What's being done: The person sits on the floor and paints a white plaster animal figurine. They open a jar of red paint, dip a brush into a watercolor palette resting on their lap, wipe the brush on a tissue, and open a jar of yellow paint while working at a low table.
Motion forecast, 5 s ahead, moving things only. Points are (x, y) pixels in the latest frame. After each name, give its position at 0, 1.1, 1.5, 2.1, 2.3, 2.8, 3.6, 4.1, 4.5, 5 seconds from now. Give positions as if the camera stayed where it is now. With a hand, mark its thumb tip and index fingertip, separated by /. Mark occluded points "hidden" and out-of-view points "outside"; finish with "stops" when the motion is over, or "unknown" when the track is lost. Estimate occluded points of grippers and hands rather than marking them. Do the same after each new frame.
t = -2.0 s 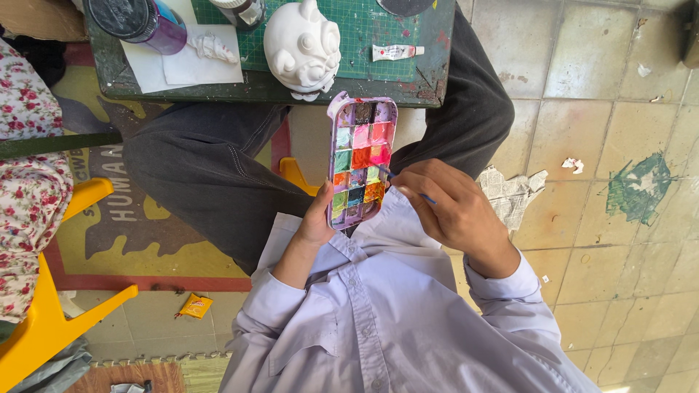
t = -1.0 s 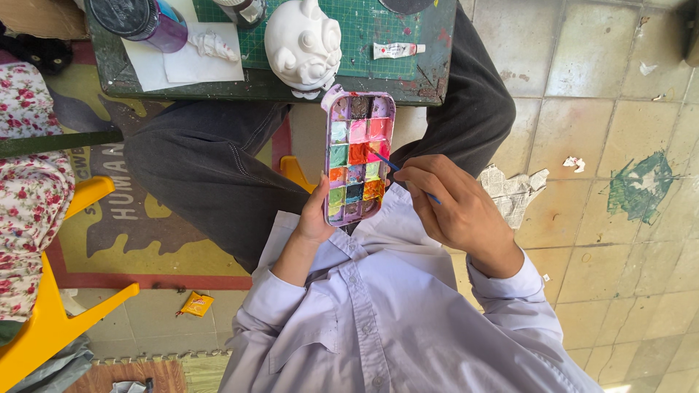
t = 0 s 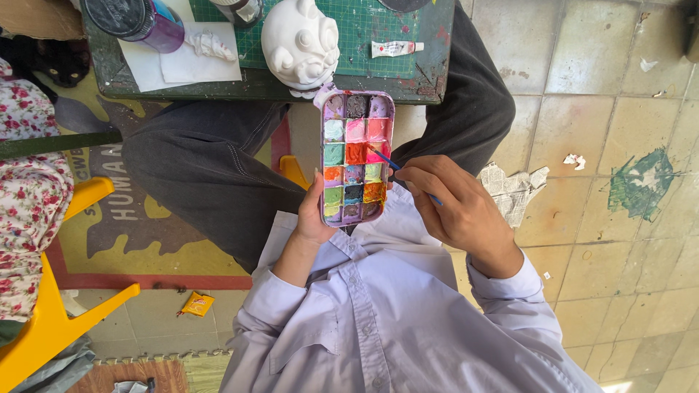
left hand: (314, 170)/(364, 153) (323, 173)/(360, 161) (322, 174)/(358, 162) (321, 174)/(359, 163) (320, 174)/(360, 162) (320, 173)/(363, 160) (316, 172)/(369, 157) (316, 172)/(364, 158) (317, 172)/(359, 160) (328, 179)/(363, 166)

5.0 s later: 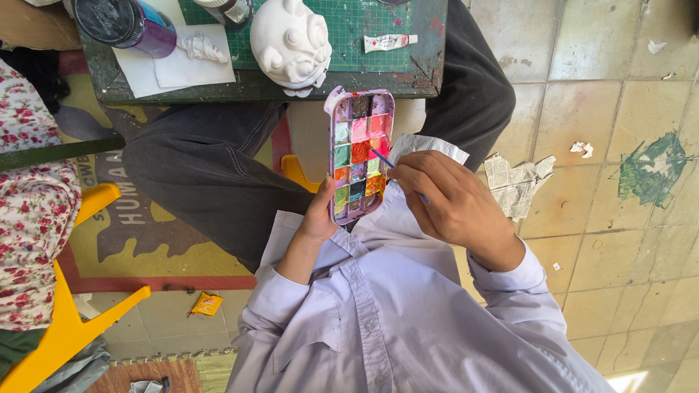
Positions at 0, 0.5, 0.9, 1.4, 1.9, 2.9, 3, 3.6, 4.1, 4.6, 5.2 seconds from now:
thin blue paintbrush with orange tip: (400, 175) (393, 181) (395, 172) (395, 178) (392, 181) (403, 173) (399, 175) (396, 171) (397, 178) (397, 168) (432, 145)
left hand: (325, 177)/(361, 162) (333, 180)/(357, 155) (338, 181)/(356, 154) (341, 182)/(358, 154) (341, 183)/(356, 154) (321, 179)/(351, 160) (322, 180)/(355, 161) (323, 181)/(359, 160) (320, 179)/(351, 161) (312, 169)/(354, 156) (323, 152)/(380, 147)
right hand: (404, 187)/(395, 170) (402, 192)/(392, 176) (405, 190)/(392, 171) (401, 196)/(388, 176) (403, 196)/(392, 178) (403, 177)/(400, 170) (401, 177)/(400, 168) (399, 178)/(398, 170) (399, 181)/(397, 172) (399, 174)/(393, 166) (440, 144)/(429, 141)

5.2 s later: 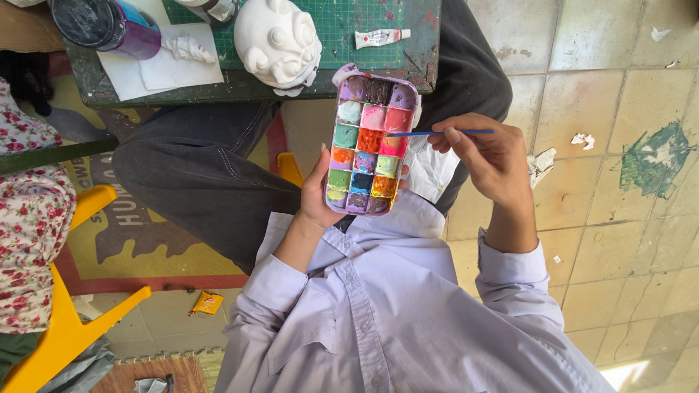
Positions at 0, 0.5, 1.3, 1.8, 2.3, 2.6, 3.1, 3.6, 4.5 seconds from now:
purple paint palette: (369, 144) (385, 112) (384, 116) (381, 114) (380, 86) (381, 47) (378, 33) (374, 15) (362, 5)
thin blue paintbrush with orange tip: (439, 133) (455, 119) (451, 115) (448, 109) (442, 69) (434, 35) (429, 16) outside outside
left hand: (320, 143)/(382, 137) (332, 117)/(394, 112) (333, 123)/(392, 115) (331, 123)/(389, 113) (339, 98)/(375, 88) (340, 63)/(367, 52) (339, 58)/(372, 56) (363, 85)/(338, 57) (322, 116)/(333, 115)
right hand: (449, 131)/(437, 128) (469, 114)/(462, 120) (467, 110)/(464, 113) (463, 107)/(459, 107) (455, 65)/(447, 64) (448, 31)/(436, 23) (441, 32)/(424, 34) (440, 43)/(421, 49) (415, 48)/(412, 64)

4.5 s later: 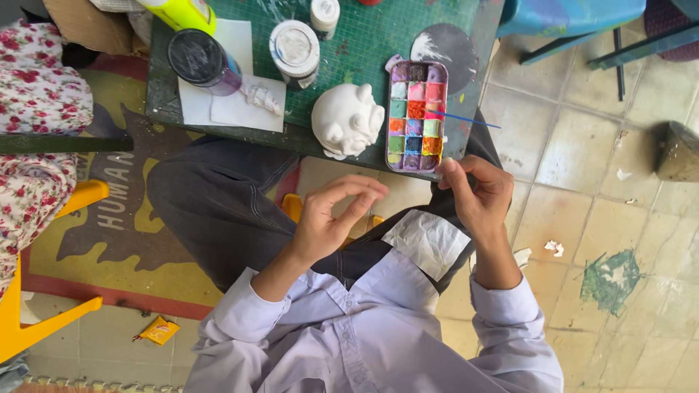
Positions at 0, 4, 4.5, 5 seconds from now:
crumpled paint-stained tissue: (262, 98) (262, 98) (269, 90) (280, 95)
white tissue sheet: (426, 242) (282, 144) (276, 131) (283, 123)
left hand: (368, 197)/(376, 197) (280, 134)/(291, 134) (292, 115)/(285, 89) (299, 117)/(285, 96)

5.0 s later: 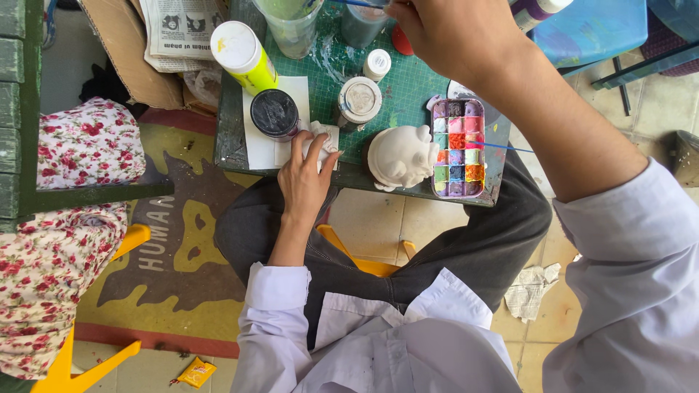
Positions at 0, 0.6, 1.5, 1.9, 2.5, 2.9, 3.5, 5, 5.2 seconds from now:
blue paintbrush with flat bristles: (363, 4) (365, 24) (399, 198) (401, 205) (410, 227) (410, 239) (421, 247) (438, 251) (431, 251)
crumpled paint-stained tissue: (323, 138) (326, 139) (385, 196) (397, 208) (408, 205) (414, 212) (416, 214) (403, 220) (404, 224)
white tissue sheet: (323, 162) (323, 161) (365, 216) (376, 238) (379, 243) (383, 247) (383, 251) (368, 248) (371, 249)
left hand: (337, 155)/(324, 138) (335, 153)/(325, 139) (375, 194)/(375, 181) (396, 234)/(391, 188) (415, 225)/(405, 202) (414, 235)/(409, 207) (422, 237)/(414, 209) (411, 247)/(397, 212) (411, 250)/(399, 214)
right hand: (398, 13)/(406, 9) (393, 44)/(397, 45) (423, 239)/(416, 233) (421, 245)/(414, 240) (424, 260)/(431, 252) (430, 269)/(420, 270) (436, 278)/(440, 270) (468, 285)/(465, 281) (462, 283)/(461, 280)

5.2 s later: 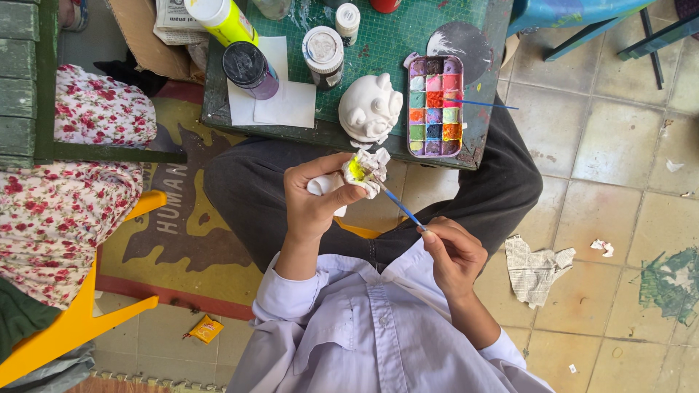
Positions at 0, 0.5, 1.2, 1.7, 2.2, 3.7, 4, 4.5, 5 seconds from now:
blue paintbrush with flat bristles: (396, 202) (391, 203) (394, 204) (397, 205) (396, 198) (503, 213) (520, 206) (504, 177) (514, 164)
crumpled paint-stained tissue: (366, 171) (364, 164) (316, 140) (355, 169) (315, 143) (292, 96) stops
white tissue sheet: (325, 189) (336, 184) (310, 173) (326, 186) (295, 170) (193, 40) hidden hidden hidden
neon yellow paint jar with white lid: (222, 16) (222, 16) (222, 16) (222, 16) (222, 16) (207, 16) (119, 44) (374, 208) (426, 210)
left hand: (363, 190)/(355, 157) (371, 182)/(362, 150) (331, 156)/(314, 125) (358, 190)/(352, 153) (323, 154)/(308, 136) (225, 36)/(197, 2) (100, 46)/(85, 17) (389, 231)/(379, 190) (421, 229)/(414, 187)
right hand: (425, 233)/(425, 230) (409, 235)/(411, 229) (417, 236)/(417, 230) (426, 230)/(425, 226) (428, 229)/(428, 225) (546, 231)/(531, 215) (520, 214)/(512, 199) (504, 180)/(493, 163) (421, 237)/(436, 183)

